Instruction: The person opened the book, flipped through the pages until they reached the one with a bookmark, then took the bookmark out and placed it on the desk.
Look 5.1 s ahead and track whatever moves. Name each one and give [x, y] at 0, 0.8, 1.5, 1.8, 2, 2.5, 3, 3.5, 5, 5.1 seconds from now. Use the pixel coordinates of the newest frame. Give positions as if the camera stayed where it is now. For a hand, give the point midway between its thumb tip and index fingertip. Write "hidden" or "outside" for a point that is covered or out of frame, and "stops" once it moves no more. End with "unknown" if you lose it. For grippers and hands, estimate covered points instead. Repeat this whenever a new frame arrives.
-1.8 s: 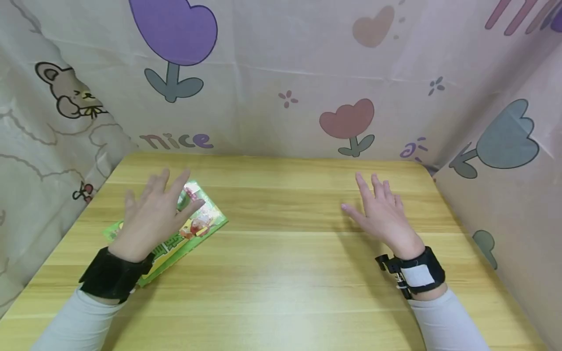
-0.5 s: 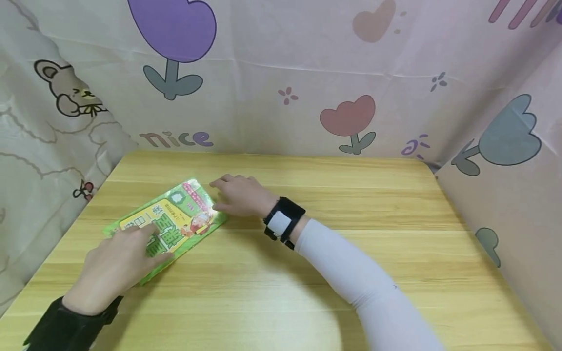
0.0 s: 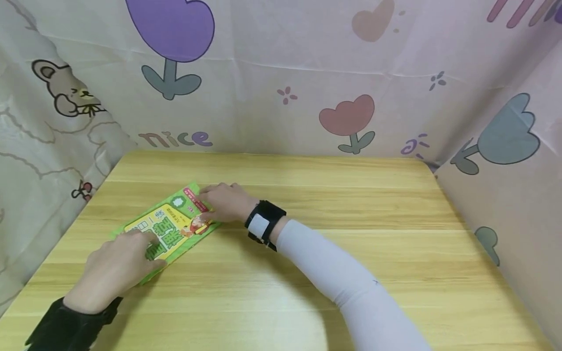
green paperback book: [168, 228] [168, 230] [208, 221] [225, 219] [233, 218] [251, 215] [264, 220] [280, 226] [290, 225] [290, 225]
left hand: [154, 259] [156, 260] [178, 242] [195, 239] [203, 237] [220, 232] [225, 223] [246, 228] [265, 255] [265, 255]
right hand: [188, 210] [187, 216] [228, 224] [245, 220] [250, 214] [266, 200] [286, 217] [302, 244] [311, 244] [311, 244]

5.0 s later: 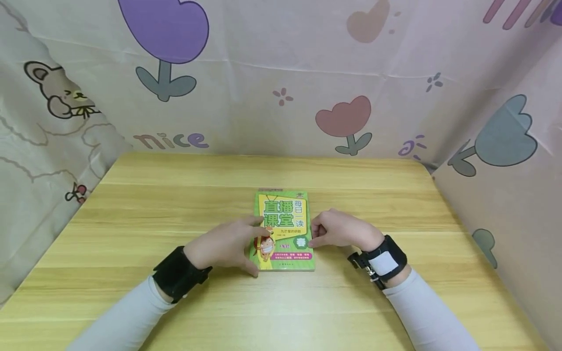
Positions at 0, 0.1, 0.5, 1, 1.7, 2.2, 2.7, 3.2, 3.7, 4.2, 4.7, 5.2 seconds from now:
green paperback book: [284, 228] [284, 228] [285, 228] [286, 227] [287, 227] [288, 227] [287, 227] [287, 227] [286, 228] [272, 226] [261, 225] [260, 226]
left hand: [260, 258] [261, 258] [262, 256] [264, 254] [281, 233] [288, 223] [293, 220] [286, 218] [259, 207] [231, 196] [213, 207] [213, 222]
right hand: [307, 247] [307, 247] [307, 240] [309, 237] [310, 231] [306, 222] [301, 214] [293, 211] [298, 218] stops

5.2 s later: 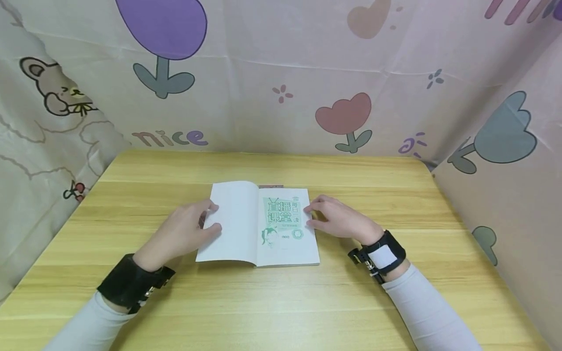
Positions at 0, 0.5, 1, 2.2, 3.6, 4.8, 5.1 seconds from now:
left hand: [212, 220] [214, 224] [218, 227] [227, 226] [232, 233] [238, 232] [238, 232]
right hand: [301, 219] [301, 219] [303, 218] [308, 215] [307, 214] [295, 201] [290, 202]

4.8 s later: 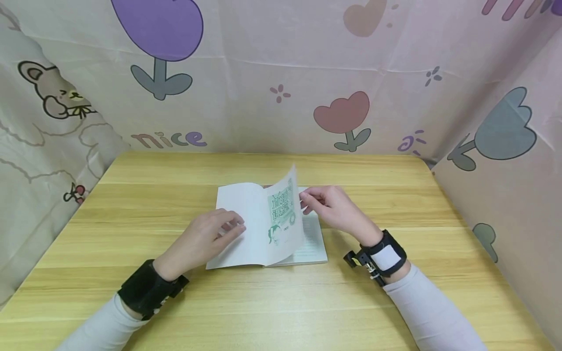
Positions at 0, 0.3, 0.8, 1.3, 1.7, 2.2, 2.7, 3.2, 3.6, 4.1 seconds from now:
left hand: [237, 232] [236, 232] [229, 226] [225, 221] [226, 219] [215, 230] [207, 231] [209, 230] [217, 219] [223, 228]
right hand: [294, 201] [288, 201] [273, 211] [256, 218] [250, 223] [248, 229] [248, 236] stops

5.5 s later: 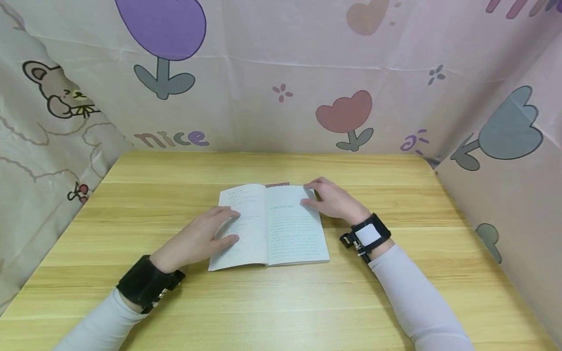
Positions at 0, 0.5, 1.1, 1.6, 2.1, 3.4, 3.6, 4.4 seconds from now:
right hand: [298, 195] [300, 195] [302, 196] [307, 191] [306, 193] [287, 184] [277, 192] [255, 220]

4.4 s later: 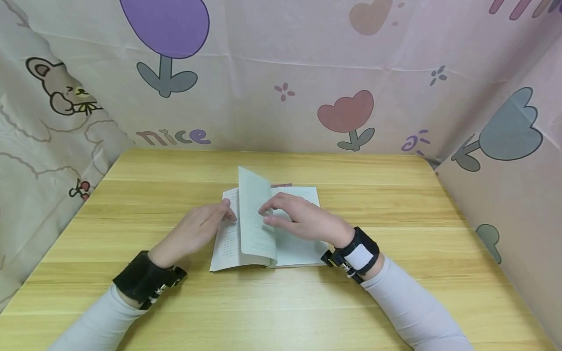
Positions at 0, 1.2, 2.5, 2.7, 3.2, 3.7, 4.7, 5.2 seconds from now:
left hand: [223, 213] [220, 219] [220, 217] [226, 221] [234, 229] stops
right hand: [256, 219] [251, 235] [248, 243] [248, 243] [250, 240] [263, 221] [303, 194] [305, 194]

